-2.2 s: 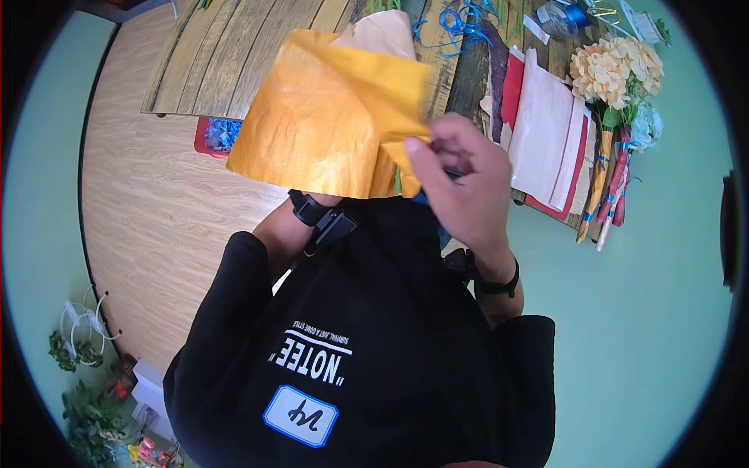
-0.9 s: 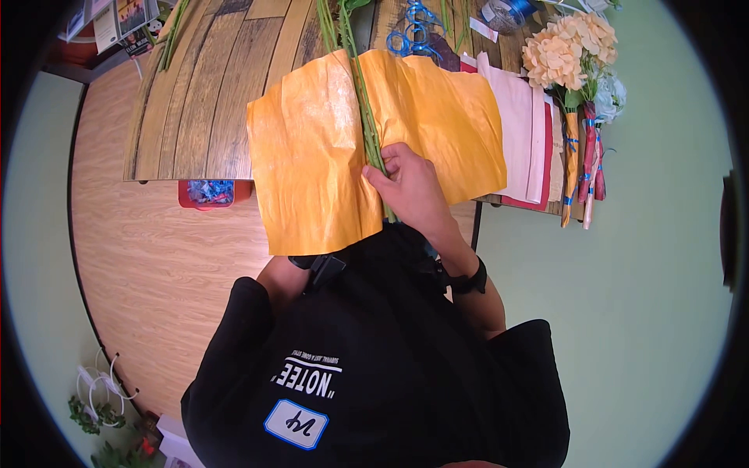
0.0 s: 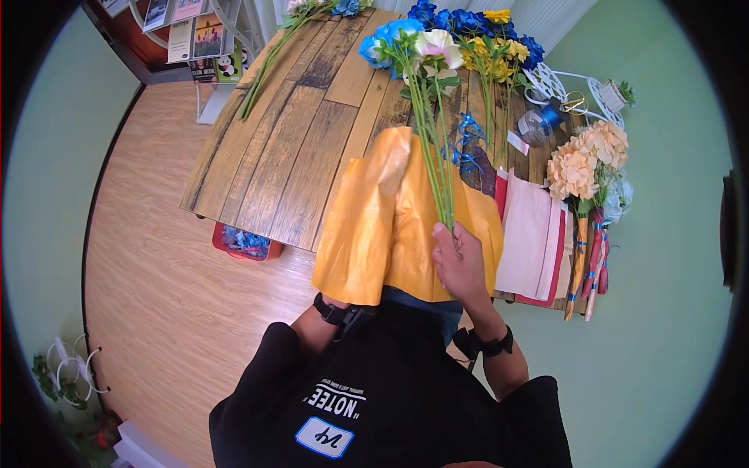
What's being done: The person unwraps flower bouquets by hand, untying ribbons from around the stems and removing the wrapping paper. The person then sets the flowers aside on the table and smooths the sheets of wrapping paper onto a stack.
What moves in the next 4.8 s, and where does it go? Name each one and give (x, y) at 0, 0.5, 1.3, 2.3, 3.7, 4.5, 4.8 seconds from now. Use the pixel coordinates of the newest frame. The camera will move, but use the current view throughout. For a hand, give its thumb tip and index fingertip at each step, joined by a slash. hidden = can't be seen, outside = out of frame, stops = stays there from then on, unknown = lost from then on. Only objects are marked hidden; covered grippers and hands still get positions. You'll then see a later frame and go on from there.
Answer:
bunch of blue and white flowers: (424, 99) (415, 21) outside (300, 20) (301, 48) stops
yellow and peach wrapping sheet: hidden hidden hidden hidden (377, 210) (441, 274) (441, 274)
right hand: (439, 225)/(438, 242) (398, 128)/(398, 152) (280, 59)/(286, 68) (252, 69)/(271, 88) (381, 167)/(387, 170) (486, 246)/(506, 204) (498, 237)/(515, 208)

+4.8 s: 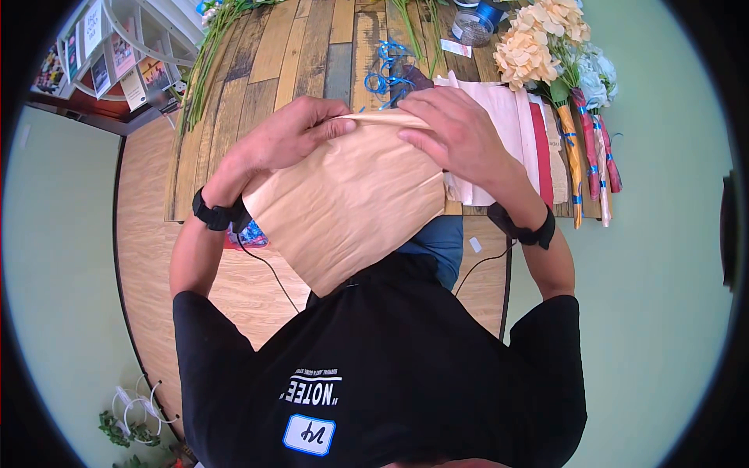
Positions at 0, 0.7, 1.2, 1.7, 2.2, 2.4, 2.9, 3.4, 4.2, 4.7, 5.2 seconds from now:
yellow and peach wrapping sheet: (345, 197) (326, 161) (302, 137) (302, 126) (296, 131) (277, 108) (311, 134) (313, 171) (307, 170) (305, 171) (303, 166)
left hand: (358, 124)/(344, 135) (304, 111)/(304, 118) (315, 180)/(296, 124) (266, 160)/(268, 154) (251, 137)/(249, 139) (238, 118)/(238, 122) (251, 181)/(256, 166) (298, 242)/(298, 225) (233, 164)/(238, 174) (232, 154)/(237, 168) (232, 152)/(237, 160)
right hand: (405, 138)/(409, 99) (385, 136)/(392, 129) (342, 100)/(342, 92) (333, 81)/(332, 73) (354, 93)/(358, 72) (344, 102)/(359, 74) (356, 127)/(360, 123) (346, 93)/(345, 117) (328, 105)/(330, 116) (323, 97)/(335, 121) (329, 86)/(330, 100)

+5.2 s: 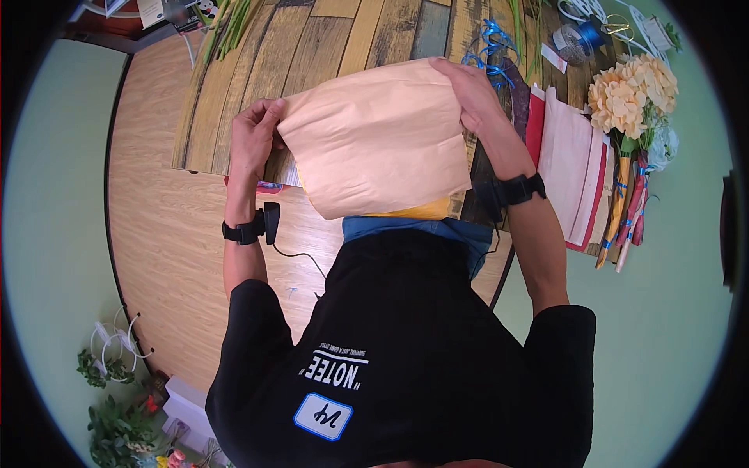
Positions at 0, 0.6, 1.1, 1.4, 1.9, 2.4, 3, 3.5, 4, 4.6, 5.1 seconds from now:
yellow and peach wrapping sheet: (374, 140) (357, 144) (372, 140) (372, 137) (377, 148) (394, 147) (423, 105) (393, 109) (400, 106) stops
yellow and peach wrapping sheet: (415, 211) (415, 211) (415, 211) (415, 211) (451, 206) (317, 201) (319, 124) (312, 93) (315, 76) (315, 70) (314, 70)
left hand: (281, 100)/(285, 111) (284, 87)/(281, 90) (303, 67)/(299, 69) (306, 59)/(302, 60) (314, 65)/(306, 43) (339, 58)/(341, 33) (315, 76)/(320, 61) (321, 143)/(303, 144) (340, 122)/(318, 121) (337, 108)/(317, 108) (336, 108)/(322, 110)
right hand: (434, 57)/(422, 69) (422, 112)/(422, 116) (453, 98)/(459, 105) (419, 81)/(446, 52) (369, 83)/(374, 77) (390, 84)/(401, 77) (489, 33)/(487, 42) (448, 59)/(450, 68) (461, 72)/(457, 87) (456, 82)/(455, 89) (455, 83)/(456, 95)

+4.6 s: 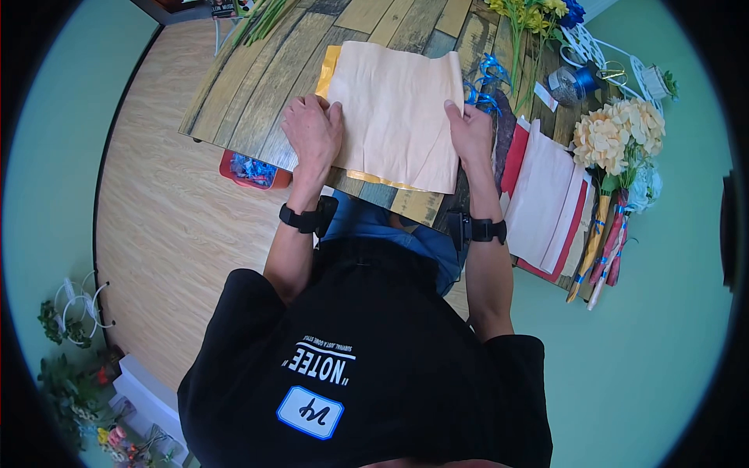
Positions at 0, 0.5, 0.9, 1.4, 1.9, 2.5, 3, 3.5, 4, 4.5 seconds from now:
yellow and peach wrapping sheet: (392, 117) (397, 117) (399, 115) (385, 113) (380, 113) (379, 115) (377, 112) (370, 114) stops
yellow and peach wrapping sheet: (326, 73) (324, 71) (326, 70) (358, 183) (360, 185) (353, 188) (352, 191) (342, 193) stops
left hand: (338, 107)/(320, 104) (338, 107)/(325, 107) (344, 104)/(334, 103) (322, 99)/(313, 105) (314, 105)/(307, 106) (313, 107)/(305, 109) (314, 109)/(304, 111) (304, 109)/(294, 108) (338, 98)/(332, 63) (323, 111)/(318, 73)
right hand: (448, 103)/(447, 110) (447, 104)/(447, 116) (447, 103)/(447, 112) (439, 104)/(443, 111) (436, 102)/(443, 112) (436, 99)/(446, 113) (441, 94)/(437, 112) (429, 104)/(438, 114) (431, 98)/(434, 115) (422, 105)/(423, 112)

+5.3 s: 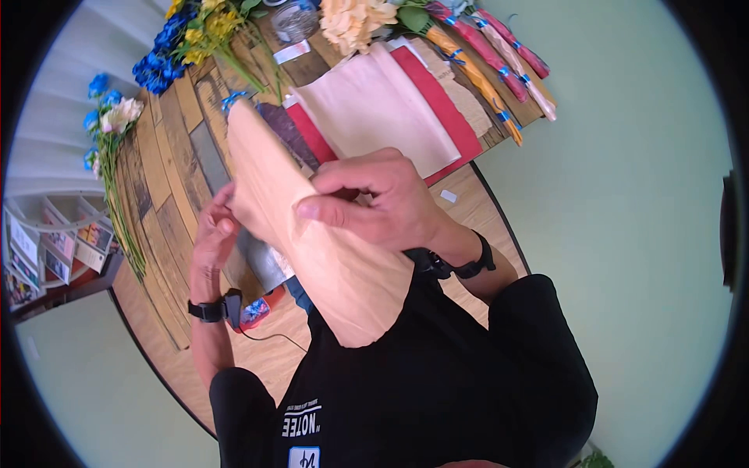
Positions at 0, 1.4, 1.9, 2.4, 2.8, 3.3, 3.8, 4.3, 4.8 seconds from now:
yellow and peach wrapping sheet: (316, 240) (379, 123) stops
yellow and peach wrapping sheet: hidden (325, 155) (315, 133) (293, 110) (308, 134) stops
left hand: (228, 225)/(244, 179) (320, 97)/(306, 94) (336, 120)/(291, 88) (332, 149)/(309, 110) (397, 180)/(394, 130) (399, 182)/(393, 138) unknown
right hand: (306, 213)/(317, 203) (428, 81)/(439, 83) (431, 77)/(440, 80) (431, 80)/(438, 74) (433, 83)/(437, 75) (386, 86)/(393, 54) (382, 81)/(393, 46) (421, 111)/(429, 78) (428, 97)/(441, 73)

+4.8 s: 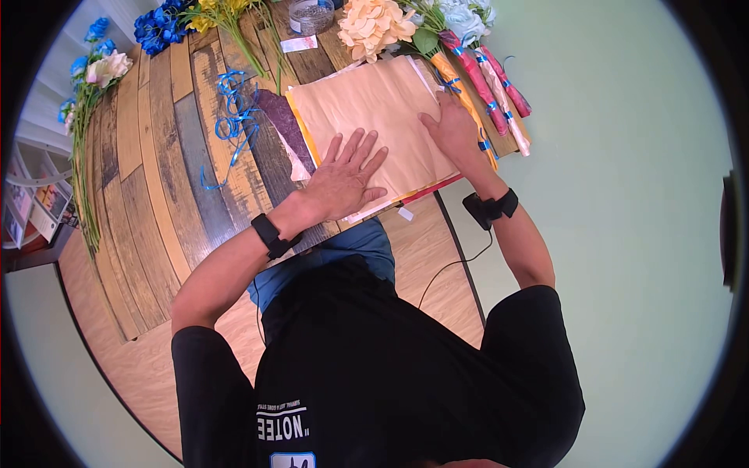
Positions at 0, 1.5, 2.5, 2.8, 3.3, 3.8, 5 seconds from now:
yellow and peach wrapping sheet: (372, 129) (363, 99) (351, 67) (365, 60) (337, 70) stops
yellow and peach wrapping sheet: (303, 129) (285, 139) (317, 76) stops
pale pink wrapping sheet: (421, 74) (348, 138) (374, 138) (372, 135) (363, 132) (370, 129) (370, 129)
right hand: (423, 116)/(439, 97) (421, 83)/(411, 63) (428, 91)/(437, 100) (420, 95)/(428, 93) (419, 98)/(428, 95) (395, 93)/(406, 69) (458, 107)/(469, 86)

